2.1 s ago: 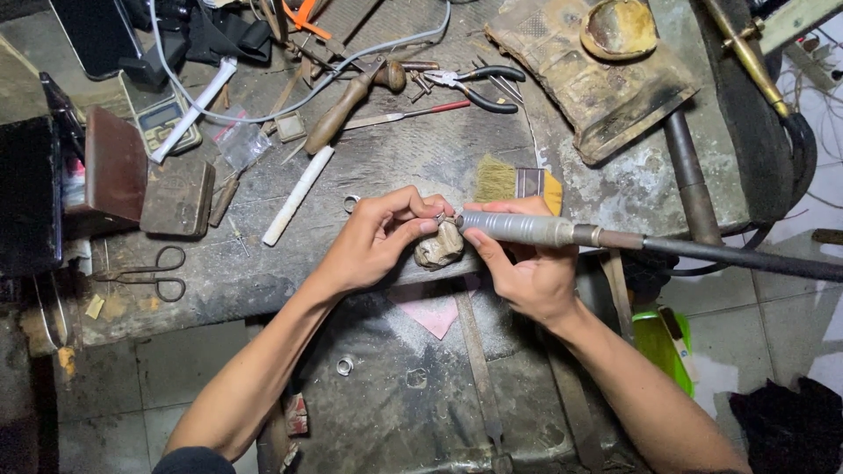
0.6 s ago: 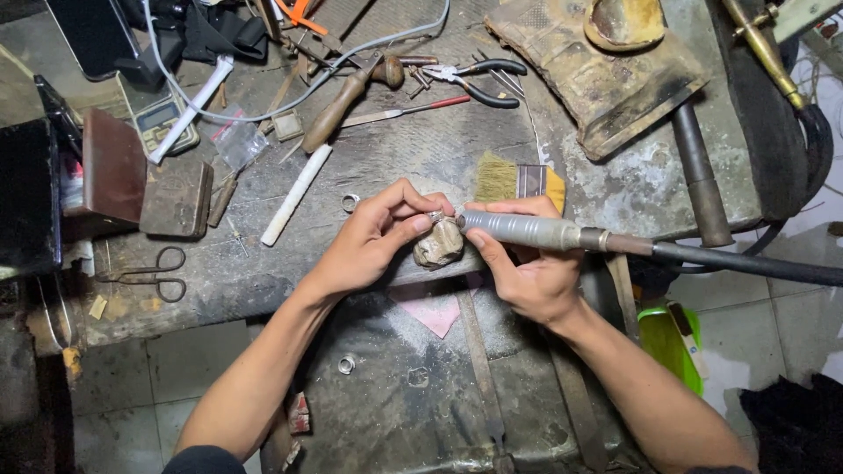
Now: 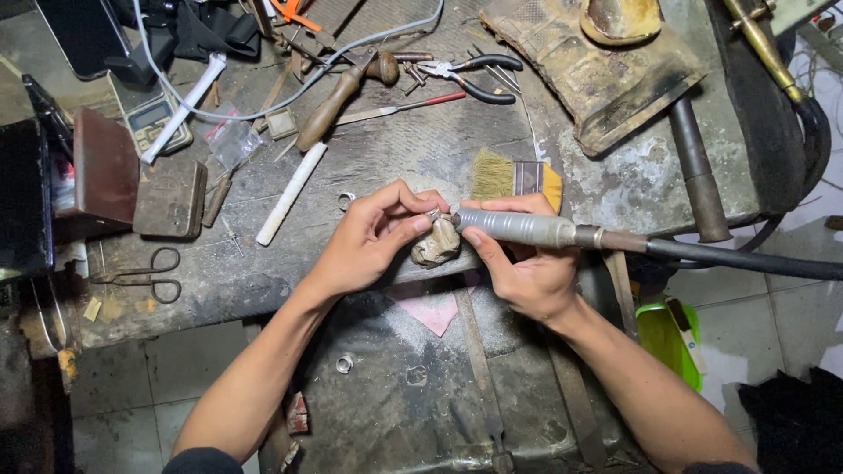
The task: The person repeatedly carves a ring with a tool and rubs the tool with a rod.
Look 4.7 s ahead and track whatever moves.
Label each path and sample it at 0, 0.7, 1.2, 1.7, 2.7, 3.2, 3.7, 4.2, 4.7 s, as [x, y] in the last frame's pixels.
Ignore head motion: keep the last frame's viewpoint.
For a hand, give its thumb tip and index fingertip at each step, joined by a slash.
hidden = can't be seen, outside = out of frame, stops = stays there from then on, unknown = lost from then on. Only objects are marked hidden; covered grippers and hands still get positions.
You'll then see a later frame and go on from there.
right hand: [465, 228]/[489, 211] [457, 231]/[474, 211] [462, 232]/[481, 213] [462, 231]/[481, 212] [458, 230]/[472, 213] [458, 230]/[468, 215] [454, 231]/[464, 215] [459, 230]/[468, 208] [461, 229]/[474, 206]

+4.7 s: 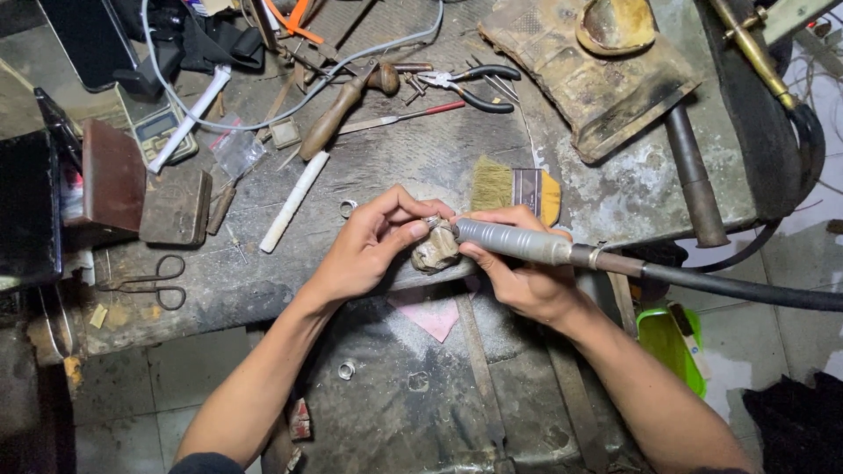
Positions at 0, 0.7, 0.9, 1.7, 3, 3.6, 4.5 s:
grey rotary tool handpiece: [518, 242] [527, 238] [530, 237] [529, 245] [529, 288] [555, 255] [540, 241]
silver ring: [433, 222] [429, 218] [428, 218] [400, 248] [400, 248] [400, 248] [443, 233]
white rod: [294, 201] [294, 201] [294, 201] [294, 201] [434, 267] [310, 206] [305, 215]
left hand: [427, 227]/[434, 219] [423, 229]/[429, 188] [421, 231]/[424, 184] [374, 254]/[399, 220] [428, 275]/[431, 246] [310, 218]/[305, 194] [432, 235]/[440, 217]
right hand: [461, 242]/[473, 219] [472, 235]/[486, 208] [478, 235]/[494, 209] [473, 247]/[490, 218] [470, 295]/[479, 264] [505, 263]/[519, 231] [493, 245]/[509, 221]

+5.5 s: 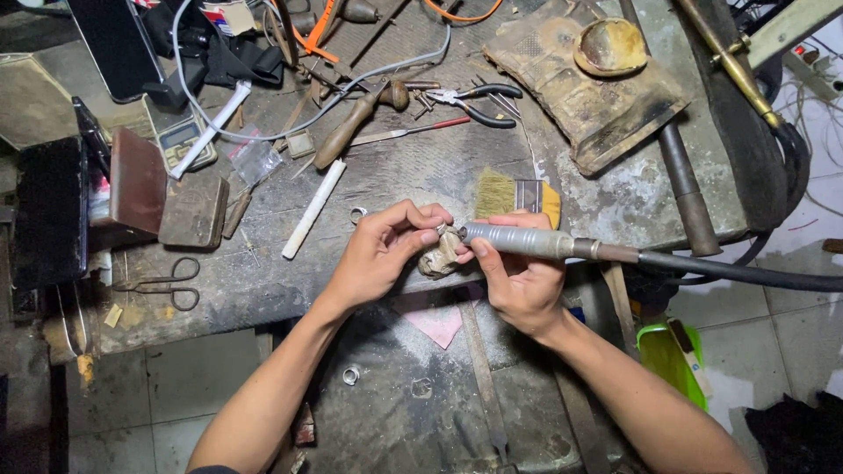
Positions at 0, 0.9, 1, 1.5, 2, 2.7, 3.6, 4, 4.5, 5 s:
grey rotary tool handpiece: [522, 241] [520, 242] [518, 241] [517, 235] [518, 232] [516, 235] [517, 239] [517, 248] [498, 271] [504, 262]
right hand: [483, 239]/[500, 221] [480, 238]/[499, 221] [481, 237]/[500, 219] [465, 235]/[483, 216] [472, 231]/[487, 211] [463, 233]/[480, 211] [463, 236]/[473, 219] [472, 243]/[484, 224] [449, 252]/[466, 239] [455, 249]/[468, 233]

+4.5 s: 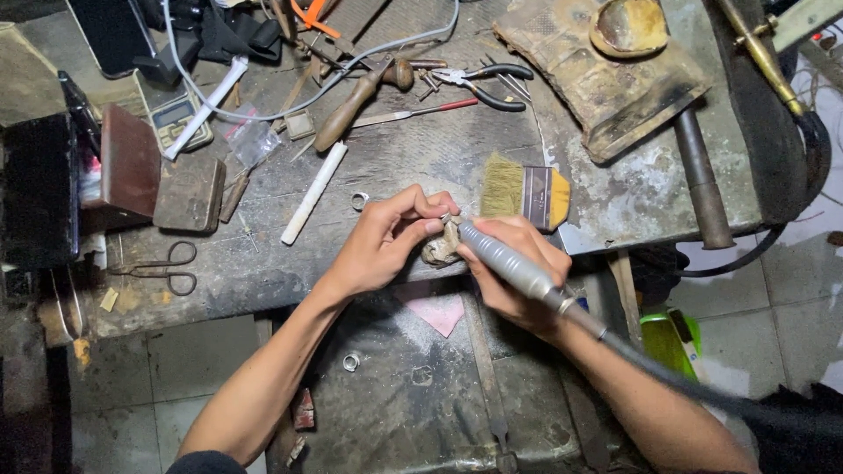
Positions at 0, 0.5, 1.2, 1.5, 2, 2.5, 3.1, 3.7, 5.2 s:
grey rotary tool handpiece: [507, 263] [513, 254] [518, 251] [519, 247] [522, 246] [528, 240] [542, 253] [548, 238] [526, 273]
left hand: [443, 226]/[440, 223] [442, 226]/[438, 227] [442, 226]/[436, 226] [447, 229]/[441, 231] [443, 229]/[439, 229] [443, 229]/[441, 228] [439, 228]/[444, 219] [438, 227]/[434, 199] [442, 274]/[444, 276]
right hand: [456, 243]/[475, 229] [463, 240]/[477, 223] [459, 238]/[471, 219] [461, 239]/[473, 218] [468, 242]/[484, 220] [476, 238]/[490, 218] [484, 249]/[500, 223] [495, 242]/[505, 216] [475, 290]/[468, 261]

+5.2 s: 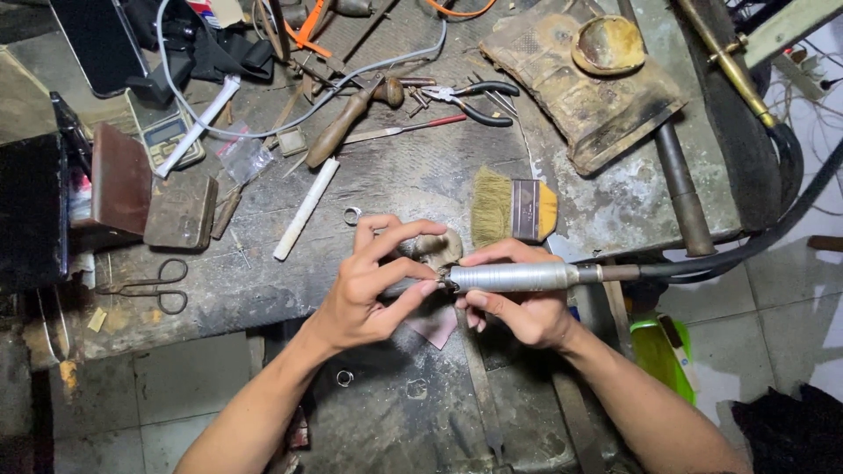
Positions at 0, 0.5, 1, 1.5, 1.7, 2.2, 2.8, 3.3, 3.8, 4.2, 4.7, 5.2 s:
grey rotary tool handpiece: [514, 278] [511, 274] [521, 267] [534, 258] [533, 257] [535, 258] [538, 251] [525, 265] [527, 264] [546, 248] [535, 233] [524, 246]
silver ring: hidden hidden hidden hidden hidden [398, 237] [398, 237] [398, 237] [398, 237] [398, 237] [430, 232] [437, 231]
white rod: [306, 209] [306, 209] [306, 209] [306, 209] [306, 209] [306, 209] [308, 202] [411, 254] [402, 249] [291, 220] stops
left hand: [433, 280]/[435, 282] [429, 283]/[443, 275] [423, 277]/[429, 282] [419, 319]/[404, 314] [409, 301]/[407, 298] [400, 283]/[402, 274] [307, 204]/[302, 195] [413, 266]/[410, 244] [399, 254]/[403, 241] [369, 231]/[381, 204] [423, 237]/[432, 210] [430, 236]/[435, 225]
right hand: [465, 295]/[458, 268] [469, 293]/[461, 268] [480, 285]/[471, 257] [491, 272]/[482, 243] [489, 273]/[480, 244] [491, 271]/[482, 242] [495, 261]/[490, 232] [476, 276]/[481, 246] [475, 273]/[479, 242] [503, 249]/[518, 214] [509, 241]/[515, 217] [485, 245]/[499, 227]

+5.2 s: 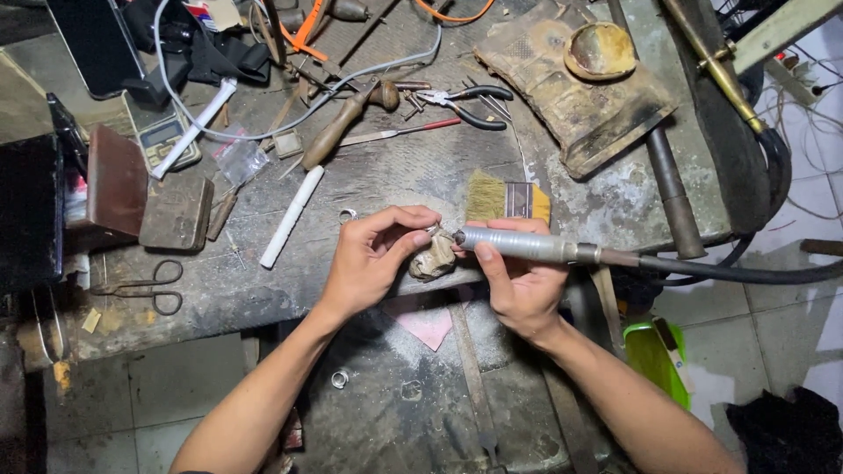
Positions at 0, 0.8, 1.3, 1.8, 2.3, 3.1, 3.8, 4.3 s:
grey rotary tool handpiece: [519, 245] [513, 243] [508, 242] [508, 246] [505, 250] [503, 251] stops
left hand: [427, 234]/[432, 224] [424, 234]/[427, 228] [424, 235]/[426, 234] [423, 235]/[423, 235] stops
right hand: [481, 243]/[495, 226] [480, 240]/[494, 224] [458, 240]/[472, 222] [466, 240]/[477, 221] [456, 246]/[472, 229] [455, 244]/[467, 231] [447, 246]/[461, 231] [446, 248]/[458, 231]

